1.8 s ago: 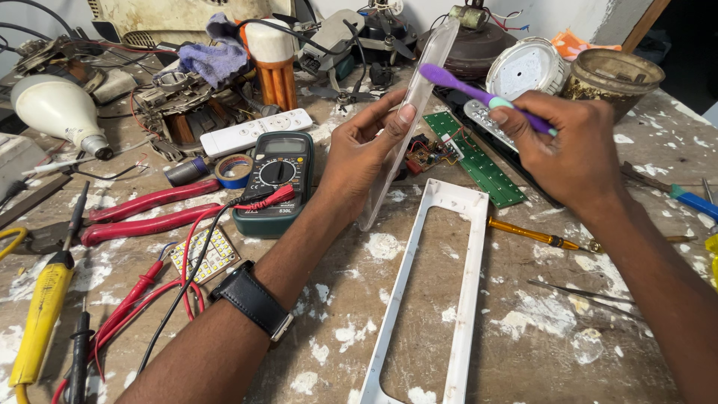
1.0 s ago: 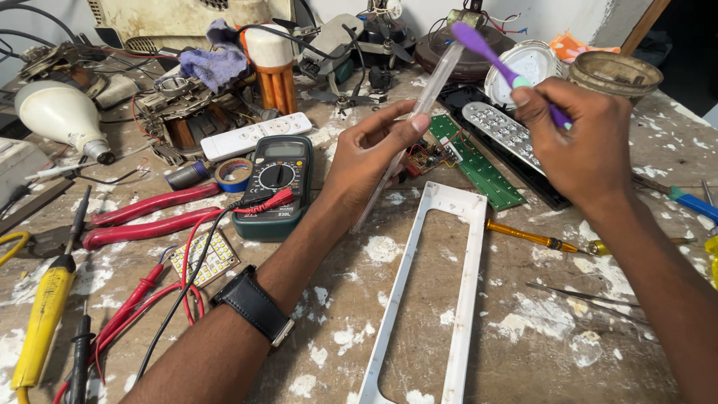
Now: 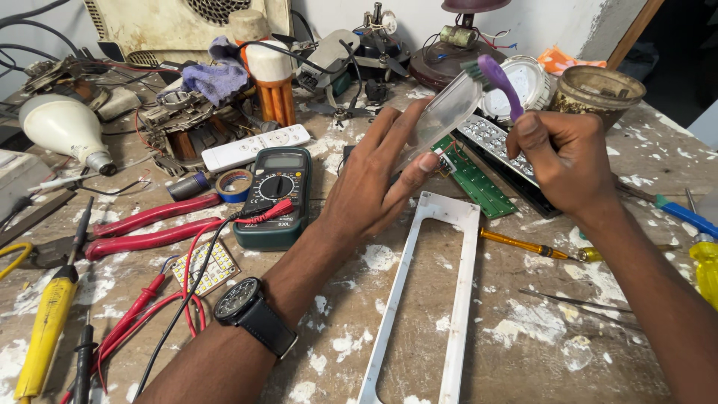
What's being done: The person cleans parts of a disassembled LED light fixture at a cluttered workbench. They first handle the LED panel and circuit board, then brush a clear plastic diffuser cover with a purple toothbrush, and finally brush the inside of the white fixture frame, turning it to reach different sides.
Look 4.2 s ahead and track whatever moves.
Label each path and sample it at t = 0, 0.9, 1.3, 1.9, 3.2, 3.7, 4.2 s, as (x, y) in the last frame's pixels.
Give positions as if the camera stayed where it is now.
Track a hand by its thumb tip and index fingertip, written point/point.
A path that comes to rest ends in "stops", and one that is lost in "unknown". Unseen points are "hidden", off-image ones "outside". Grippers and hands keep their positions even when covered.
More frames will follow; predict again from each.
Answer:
clear plastic diffuser cover: (422, 135) (422, 136) (423, 138) (419, 129) (402, 134) stops
purple toothbrush: (517, 114) (514, 109) (512, 113) (520, 102) (480, 135) (476, 134) (441, 156)
left hand: (431, 158)/(422, 98) (425, 151)/(424, 107) (428, 151)/(430, 108) (422, 131)/(432, 91) (376, 102)/(426, 133) (375, 104)/(429, 131) (368, 104)/(426, 132)
right hand: (519, 118)/(514, 154) (515, 116)/(511, 155) (514, 118)/(511, 156) (517, 106)/(516, 141) (472, 146)/(493, 157) (468, 143)/(479, 137) (463, 177)/(431, 137)

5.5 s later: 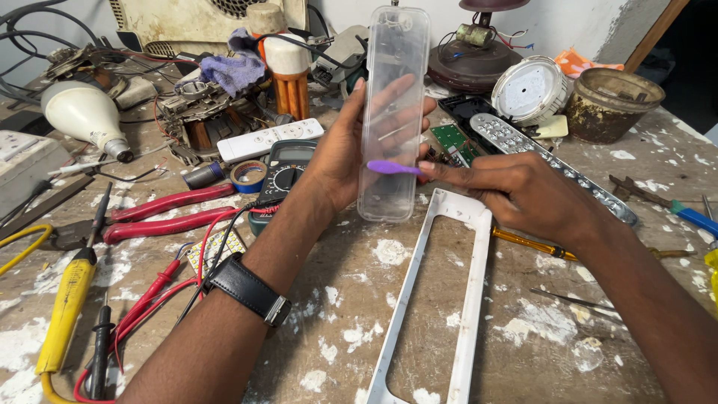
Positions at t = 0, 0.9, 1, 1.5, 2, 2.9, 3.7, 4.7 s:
clear plastic diffuser cover: (394, 114) (329, 98) (328, 98) (333, 97) (334, 100) (337, 100) (326, 106) (324, 110)
purple toothbrush: (432, 173) (422, 179) (422, 180) (416, 189) (455, 180) (436, 190) (444, 183) (442, 182)
left hand: (357, 77)/(410, 75) (276, 82)/(320, 55) (274, 86)/(317, 59) (282, 86)/(324, 62) (285, 86)/(326, 62) (288, 85)/(332, 63) (274, 93)/(318, 72) (272, 99)/(312, 77)
right hand: (484, 189)/(429, 174) (458, 198)/(419, 181) (455, 200)/(421, 185) (462, 208)/(410, 193) (500, 191)/(453, 173) (476, 200)/(429, 179) (475, 197)/(444, 174) (476, 198)/(444, 174)

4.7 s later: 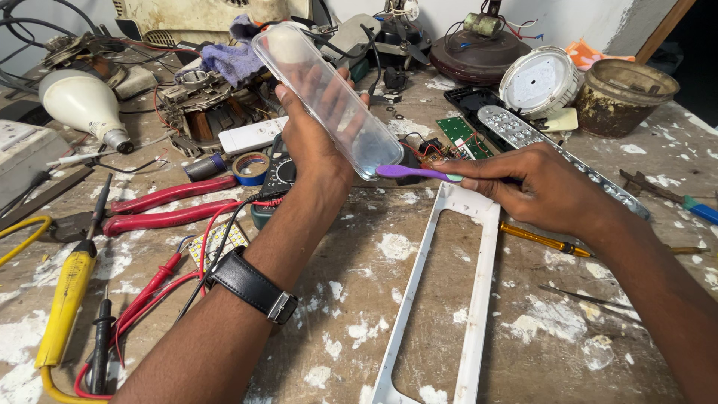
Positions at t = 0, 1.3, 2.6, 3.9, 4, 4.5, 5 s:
clear plastic diffuser cover: (328, 101) (322, 103) (355, 102) (376, 102) (377, 104) (393, 109) (414, 120)
purple toothbrush: (448, 176) (451, 172) (448, 180) (466, 177) (460, 179) (454, 185) (491, 124)
left hand: (274, 90)/(315, 68) (268, 93)/(308, 70) (303, 81)/(352, 65) (329, 67)/(380, 55) (332, 66)/(384, 56) (348, 72)/(404, 67) (379, 73)/(428, 73)
right hand: (481, 192)/(450, 167) (474, 189)/(449, 164) (489, 188)/(445, 171) (503, 179)/(467, 165) (499, 182)/(461, 169) (493, 185)/(456, 174) (523, 144)/(496, 120)

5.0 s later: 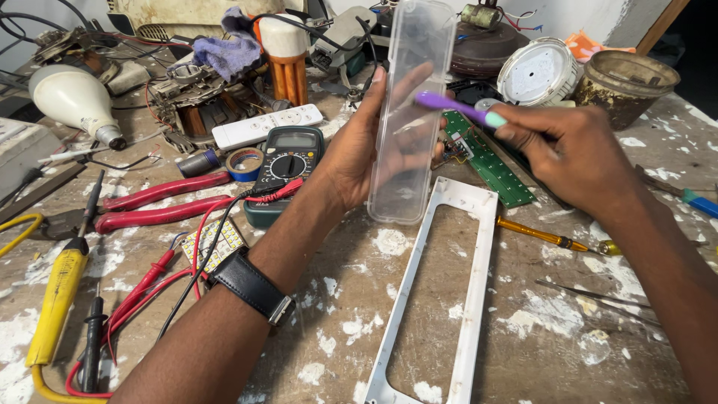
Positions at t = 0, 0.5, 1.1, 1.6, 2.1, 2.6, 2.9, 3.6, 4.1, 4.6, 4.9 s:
clear plastic diffuser cover: (411, 114) (419, 122) (418, 127) (421, 131) (427, 129) (438, 122) (436, 110) (394, 164) (367, 229) stops
purple toothbrush: (489, 118) (515, 93) (513, 93) (523, 83) (524, 79) (525, 85) (513, 90) (483, 107) (457, 158) (486, 117) (539, 81)
white plastic fixture frame: (435, 294) (435, 294) (435, 294) (435, 294) (435, 294) (435, 294) (435, 294) (435, 294) (435, 294) (430, 260) (453, 216)
left hand: (375, 66)/(425, 66) (395, 86)/(441, 80) (406, 90)/(448, 87) (409, 95)/(447, 96) (410, 93)/(452, 92) (409, 80)/(456, 81) (392, 75)/(434, 96) (414, 118)/(370, 141) (391, 211)/(372, 160) (410, 151)/(397, 148) (451, 121)/(472, 133)
right hand: (522, 138)/(494, 114) (535, 113)/(522, 83) (521, 112)/(518, 88) (525, 99)/(528, 75) (525, 99)/(529, 77) (525, 96)/(520, 103) (501, 113)/(493, 122) (462, 155)/(466, 147) (458, 193)/(472, 187) (474, 145)/(484, 142) (505, 108)/(514, 109)

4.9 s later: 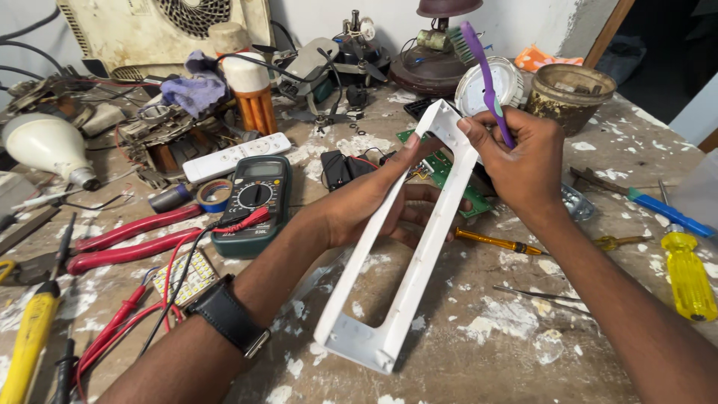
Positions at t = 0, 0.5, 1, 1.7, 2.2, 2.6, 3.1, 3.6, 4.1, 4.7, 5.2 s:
purple toothbrush: (490, 97) (477, 127) (492, 170) (507, 175) (440, 216) (479, 187) (412, 238) (465, 205) (412, 245) (444, 221) (448, 221)
white plastic fixture frame: (399, 233) (346, 187) (325, 211) (334, 219) (356, 221) (378, 213) (368, 225) stops
left hand: (408, 140)/(436, 148) (359, 119)/(392, 113) (388, 135)/(436, 160) (400, 151)/(435, 174) (424, 150)/(455, 203) (413, 154)/(427, 180) (391, 171)/(413, 156) (398, 172)/(414, 151) (396, 175)/(415, 156) (408, 171)/(423, 155) (407, 169)/(423, 151)
right hand: (462, 123)/(471, 124) (475, 130)/(494, 128) (493, 177)/(506, 168) (504, 183)/(545, 180) (443, 222)/(482, 208) (477, 201)/(529, 193) (416, 247)/(448, 224) (464, 216)/(504, 204) (413, 256)/(443, 239) (446, 231)/(487, 218) (449, 231)/(494, 219)

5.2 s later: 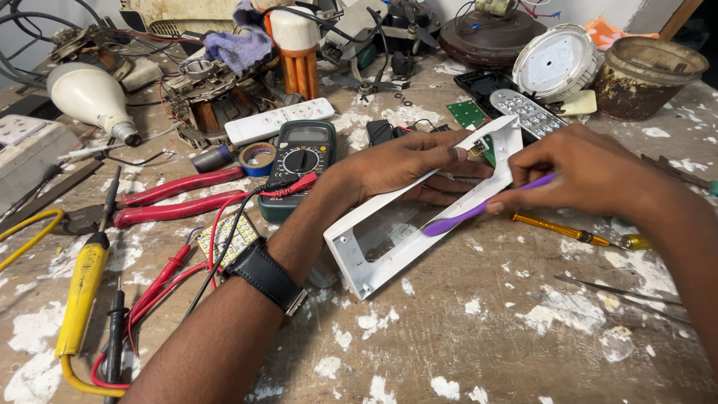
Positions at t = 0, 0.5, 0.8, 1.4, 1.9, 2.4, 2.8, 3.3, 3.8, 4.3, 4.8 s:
purple toothbrush: (490, 204) (459, 223) (470, 216) (437, 239) (483, 210) (467, 203) (471, 207) (467, 199) (489, 197) (487, 199) (481, 205)
white plastic fixture frame: (424, 205) (427, 205) (429, 205) (433, 205) (434, 205) (449, 196) (455, 135) (422, 98) (397, 93) (409, 96) (423, 94)
left hand: (455, 145)/(470, 128) (463, 152)/(471, 131) (465, 152)/(474, 133) (467, 154)/(478, 134) (466, 147)/(481, 131) (464, 134)/(485, 118) (436, 90)/(449, 38) (372, 52)/(405, 43) (338, 46)/(404, 96) (351, 45)/(432, 91) (367, 40)/(445, 88)
right hand: (491, 215)/(541, 206) (462, 234)/(500, 223) (474, 229)/(520, 216) (439, 253)/(466, 228) (487, 224)/(532, 217) (474, 215)/(494, 211) (479, 206)/(475, 167) (485, 207)/(486, 183) (504, 206)/(517, 189) (504, 205)/(521, 186) (495, 212)/(512, 191)

